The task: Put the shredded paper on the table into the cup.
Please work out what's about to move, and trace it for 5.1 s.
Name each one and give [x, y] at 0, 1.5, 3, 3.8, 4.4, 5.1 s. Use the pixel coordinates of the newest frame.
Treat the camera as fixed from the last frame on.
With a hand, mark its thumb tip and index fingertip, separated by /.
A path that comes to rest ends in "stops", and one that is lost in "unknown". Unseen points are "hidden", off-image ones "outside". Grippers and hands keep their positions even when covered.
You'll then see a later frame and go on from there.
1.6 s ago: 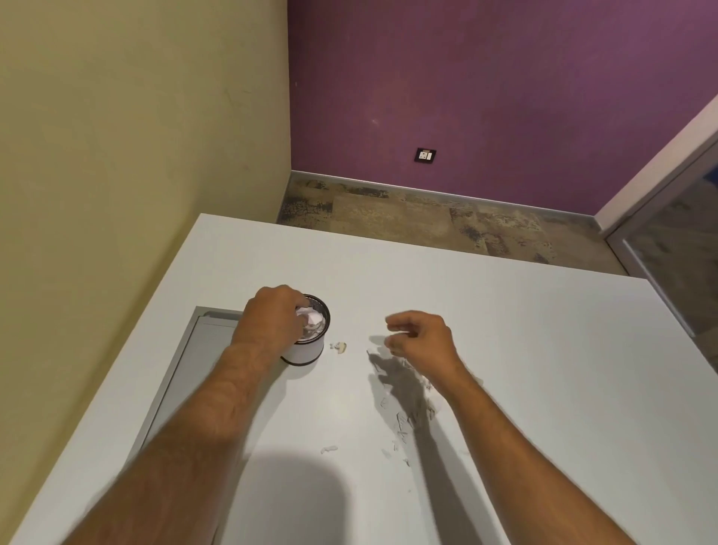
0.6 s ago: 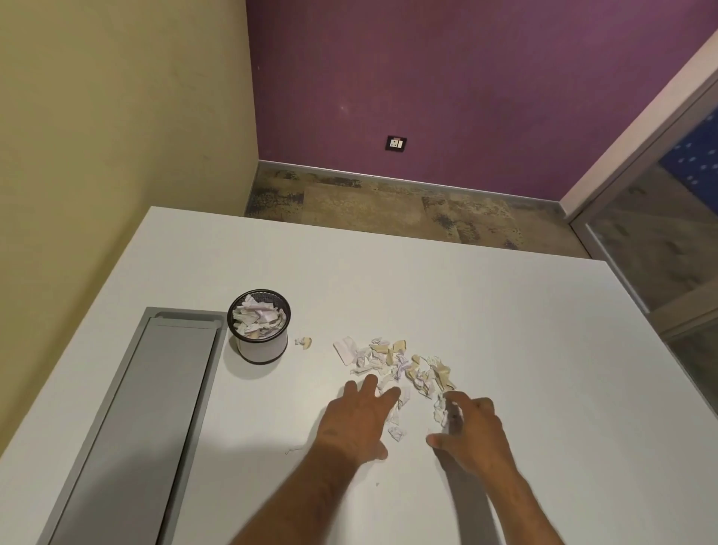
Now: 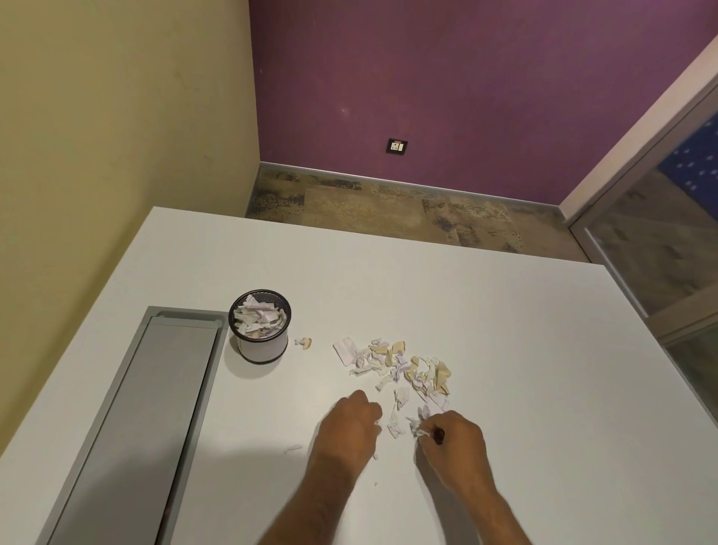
shredded paper scraps: [399, 376] [406, 390] [402, 371] [392, 366] stops
small clump of white paper shreds: hidden hidden [356, 383] [301, 415] [229, 318] [203, 291]
left hand: [377, 418]/[376, 414] [265, 311]/[272, 305] [340, 383]/[346, 385] [295, 422]/[309, 414] [224, 331]/[230, 320] [200, 302]/[203, 294]
right hand: [427, 439]/[420, 438] [344, 338]/[336, 323] [400, 413]/[390, 416] [315, 326]/[311, 319] [264, 326]/[257, 330] [259, 319]/[259, 318]

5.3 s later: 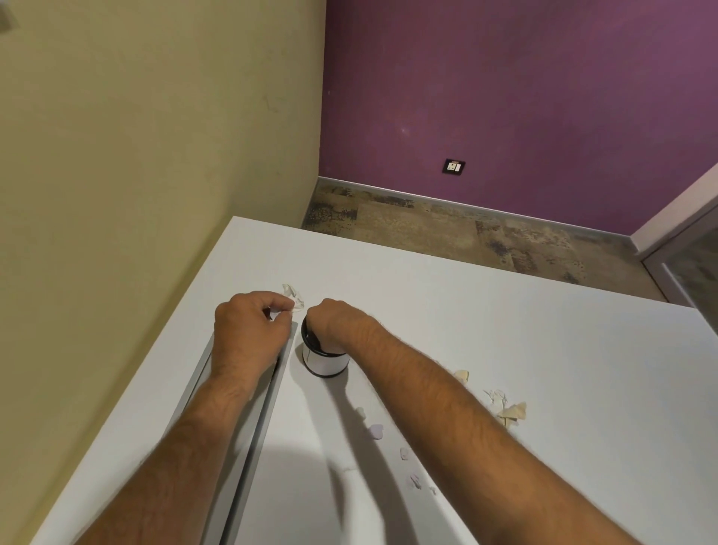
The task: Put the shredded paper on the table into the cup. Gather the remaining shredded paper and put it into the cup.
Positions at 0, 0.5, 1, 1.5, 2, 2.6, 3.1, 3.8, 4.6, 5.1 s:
shredded paper scraps: [500, 407] [500, 407] [500, 407] [500, 407] [468, 393] [440, 443] [429, 438] [409, 437] [389, 417] [387, 431]
small clump of white paper shreds: [289, 299] [302, 297] [342, 332] [332, 332] [323, 331] stops
left hand: [287, 311]/[291, 303] [296, 309]/[301, 301] [330, 334]/[341, 329] [379, 333]/[377, 323] [428, 425]/[397, 354] [407, 510]/[389, 412] [414, 483]/[376, 412] [379, 460]/[339, 404] [391, 532]/[337, 459] [397, 484]/[357, 412]
right hand: [325, 334]/[326, 333] [331, 333]/[321, 339] [438, 364]/[419, 356] [493, 397]/[506, 384] [429, 409]/[450, 361] [440, 473]/[471, 414] [419, 457]/[470, 414] [392, 542]/[461, 473] [382, 441]/[409, 376] [400, 448]/[422, 382]

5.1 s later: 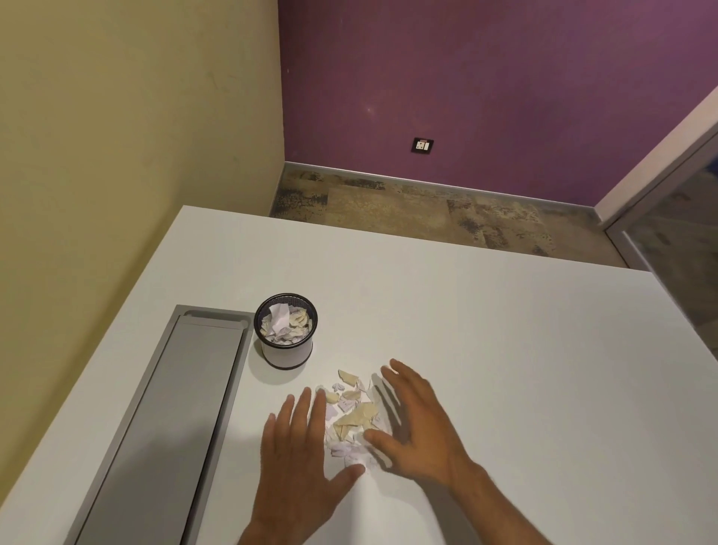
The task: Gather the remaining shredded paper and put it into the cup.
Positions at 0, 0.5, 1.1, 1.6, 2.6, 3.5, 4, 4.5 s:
shredded paper scraps: [352, 416] [355, 420] [348, 408] [279, 321] [342, 399] [342, 421] [333, 325] [282, 316]
left hand: [364, 468]/[322, 400] [353, 451]/[347, 430] [330, 431]/[330, 423] [271, 343]/[272, 329] [344, 375]/[343, 343] [328, 424]/[333, 420] [315, 444]/[325, 442] [285, 384]/[299, 373]
right hand: [364, 433]/[385, 364] [368, 445]/[365, 419] [377, 402]/[372, 397] [300, 320]/[289, 308] [367, 468]/[368, 379] [368, 417]/[354, 413] [338, 334]/[336, 321] [302, 324]/[283, 304]

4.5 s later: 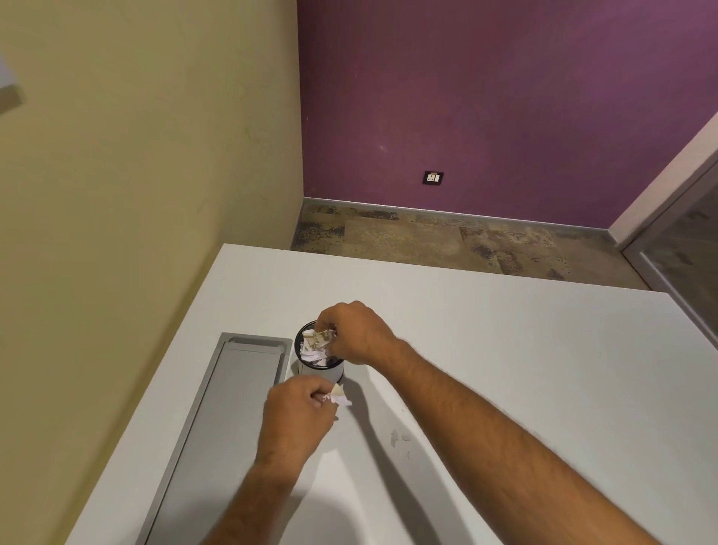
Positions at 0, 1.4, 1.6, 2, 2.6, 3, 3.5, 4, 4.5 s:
shredded paper scraps: [322, 339] [340, 350] [340, 350] [323, 347] stops
left hand: [325, 401]/[338, 390] [322, 347]/[327, 341] [321, 346]/[327, 344] [326, 341]/[324, 337] [348, 422]/[339, 421] [339, 472]/[321, 424] [338, 471]/[320, 425] stops
right hand: [337, 346]/[320, 329] [417, 429]/[410, 425] [398, 441]/[398, 441] [420, 456]/[415, 461] outside/[393, 500] outside/[400, 539] outside/[400, 535] [409, 460]/[403, 459] [354, 337]/[353, 327]

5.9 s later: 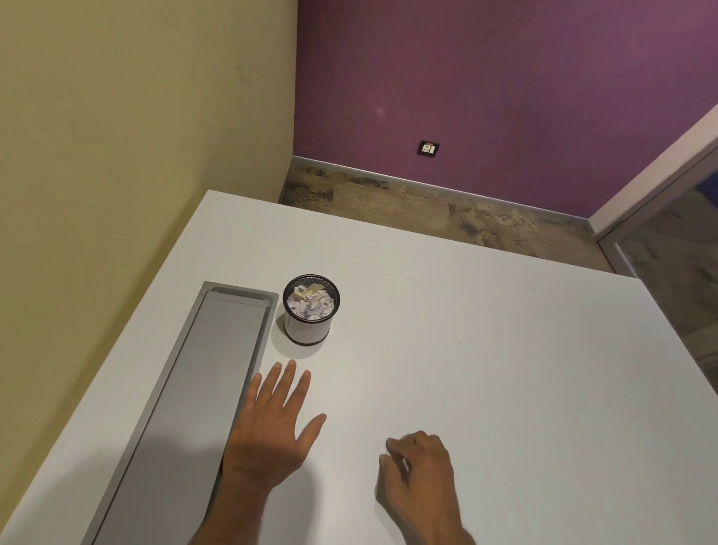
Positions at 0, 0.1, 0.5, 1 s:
right hand: [385, 466]/[385, 456] [380, 464]/[381, 461] [379, 443]/[375, 447] [380, 428]/[380, 430]

